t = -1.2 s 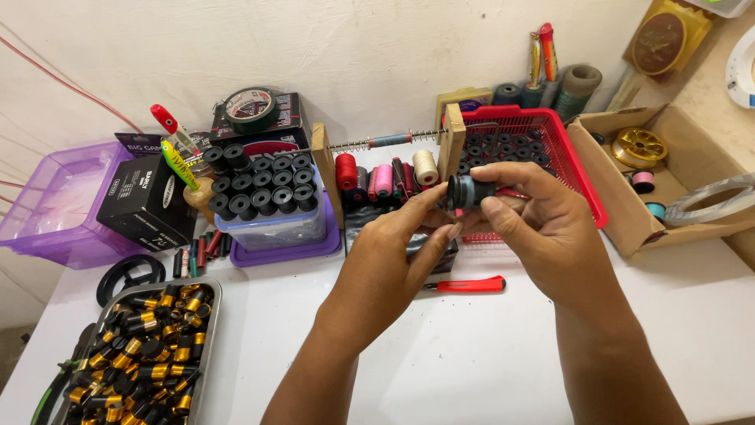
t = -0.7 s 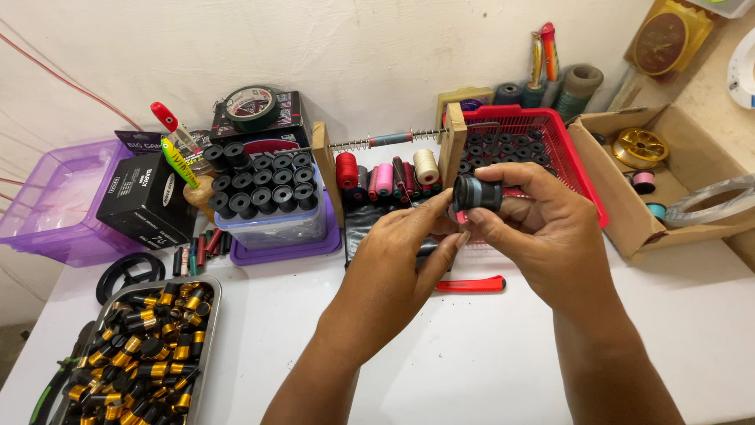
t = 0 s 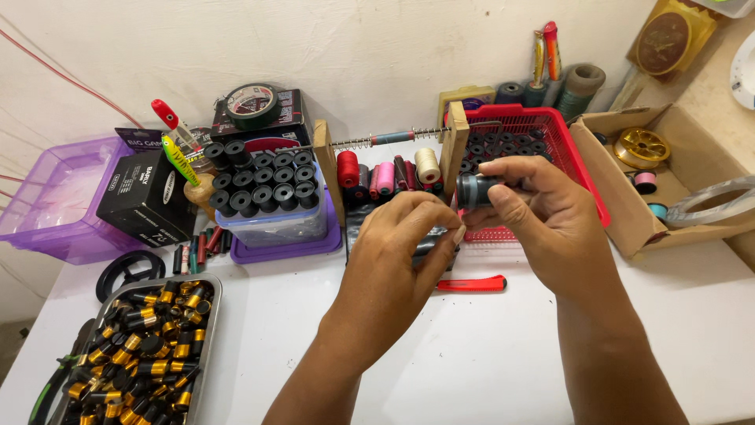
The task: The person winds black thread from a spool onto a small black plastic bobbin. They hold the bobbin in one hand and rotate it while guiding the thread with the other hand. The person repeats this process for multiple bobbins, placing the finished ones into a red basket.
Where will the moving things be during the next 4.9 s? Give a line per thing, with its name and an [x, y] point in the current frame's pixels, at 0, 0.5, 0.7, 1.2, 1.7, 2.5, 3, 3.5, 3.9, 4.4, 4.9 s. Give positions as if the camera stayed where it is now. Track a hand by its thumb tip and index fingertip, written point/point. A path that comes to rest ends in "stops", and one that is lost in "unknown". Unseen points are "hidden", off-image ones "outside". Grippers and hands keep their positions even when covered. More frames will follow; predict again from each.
black plastic bobbin with gray-blue thread: [478, 191] [474, 191] [472, 193] [459, 202] [458, 209] [451, 218] [451, 226] [460, 224] [475, 190] [485, 183] [511, 173]
left hand: [455, 235]/[458, 233] [456, 236]/[458, 231] [456, 235]/[455, 228] [439, 215]/[441, 216] [434, 210]/[434, 213] [430, 207]/[431, 207] [429, 205]/[428, 207] [432, 200]/[431, 204] [447, 212]/[448, 203] [456, 226]/[460, 196] [453, 233]/[457, 223]
right hand: [496, 189]/[483, 171] [471, 209]/[480, 174] [470, 212]/[475, 178] [478, 209]/[462, 187] [456, 233]/[457, 195] [457, 231]/[452, 204] [467, 244]/[456, 220] [483, 231]/[464, 206] [502, 191]/[486, 170] [482, 201]/[492, 167] [539, 172]/[524, 161]

